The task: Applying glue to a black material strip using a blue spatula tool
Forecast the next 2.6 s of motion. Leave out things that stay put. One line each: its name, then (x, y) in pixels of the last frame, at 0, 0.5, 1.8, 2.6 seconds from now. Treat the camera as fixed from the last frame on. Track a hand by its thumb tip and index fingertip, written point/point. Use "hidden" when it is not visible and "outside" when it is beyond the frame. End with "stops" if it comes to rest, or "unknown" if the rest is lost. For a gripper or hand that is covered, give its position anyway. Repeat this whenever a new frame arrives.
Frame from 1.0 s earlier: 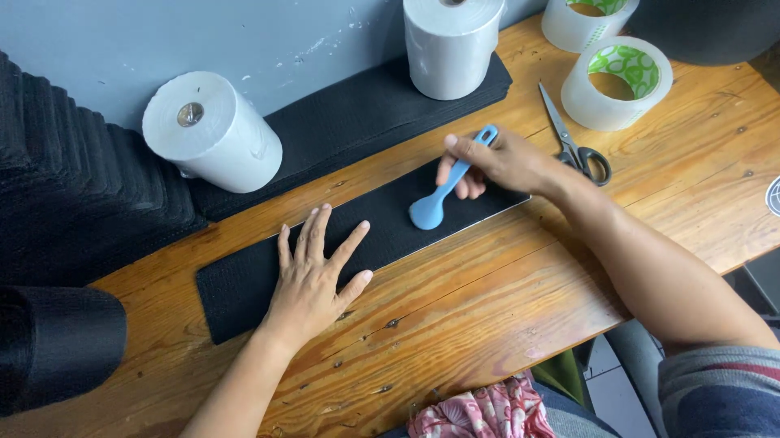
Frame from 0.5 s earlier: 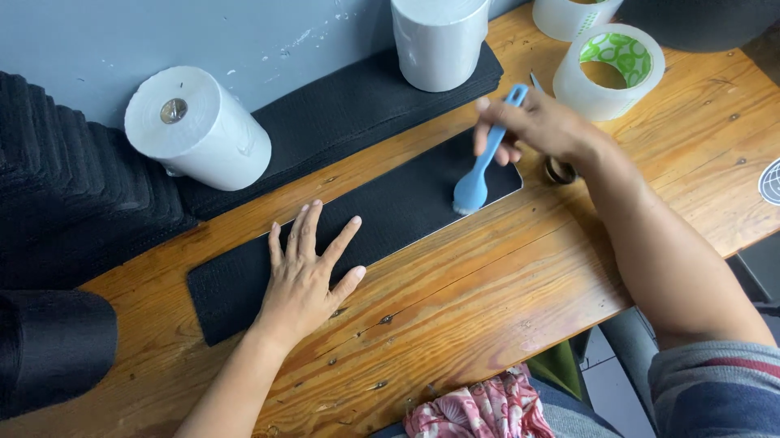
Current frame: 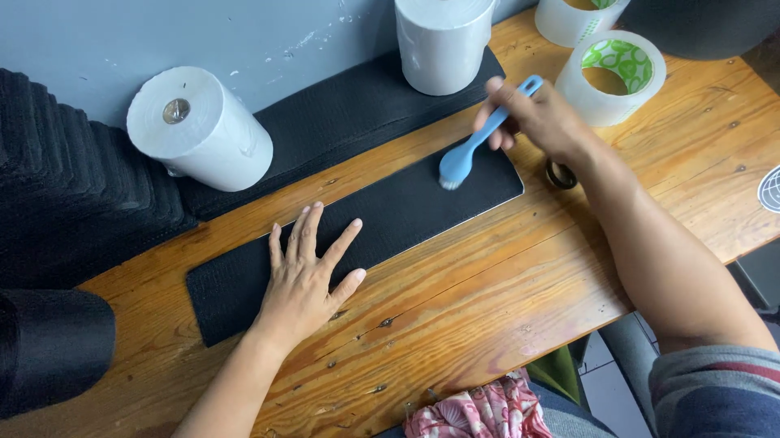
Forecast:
light blue plastic brush: (485, 133) (461, 145) (461, 174) (444, 158)
right hand: (490, 81)/(477, 130) (467, 97)/(450, 137) (447, 127)/(452, 172) (448, 115)/(435, 148)

